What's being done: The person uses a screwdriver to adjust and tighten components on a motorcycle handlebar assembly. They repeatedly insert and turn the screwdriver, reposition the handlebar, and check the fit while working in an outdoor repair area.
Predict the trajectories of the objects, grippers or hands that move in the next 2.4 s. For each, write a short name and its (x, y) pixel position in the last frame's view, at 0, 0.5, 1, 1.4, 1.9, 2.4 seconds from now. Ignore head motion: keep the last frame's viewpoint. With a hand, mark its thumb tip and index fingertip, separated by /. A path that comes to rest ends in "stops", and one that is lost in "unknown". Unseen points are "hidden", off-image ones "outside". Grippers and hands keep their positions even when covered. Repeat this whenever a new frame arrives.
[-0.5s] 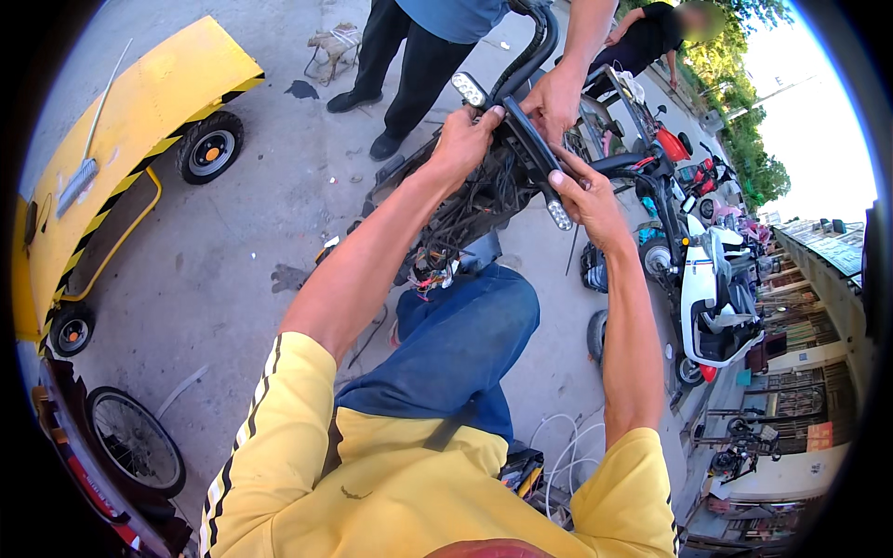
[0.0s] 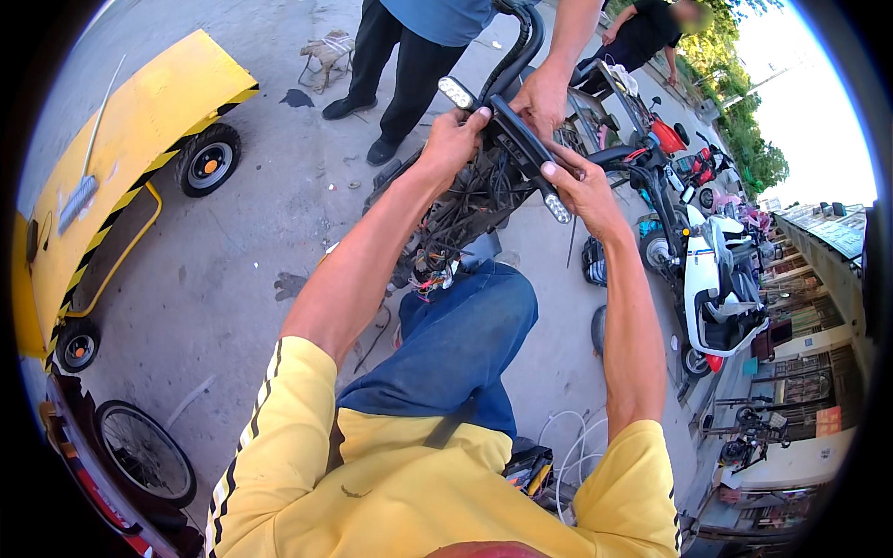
long screwdriver: (573, 232) (579, 238) (642, 304) (598, 325) (517, 326) (547, 317)
left hand: (486, 111)/(486, 127) (445, 148)/(449, 141) (425, 220)/(432, 214) (426, 226)/(438, 218) (424, 212)/(439, 223) (450, 216)/(457, 217)
right hand: (542, 167)/(542, 146) (551, 173)/(559, 144) (691, 278)/(676, 281) (633, 378)/(625, 376) (555, 382)/(542, 370) (557, 384)/(549, 361)

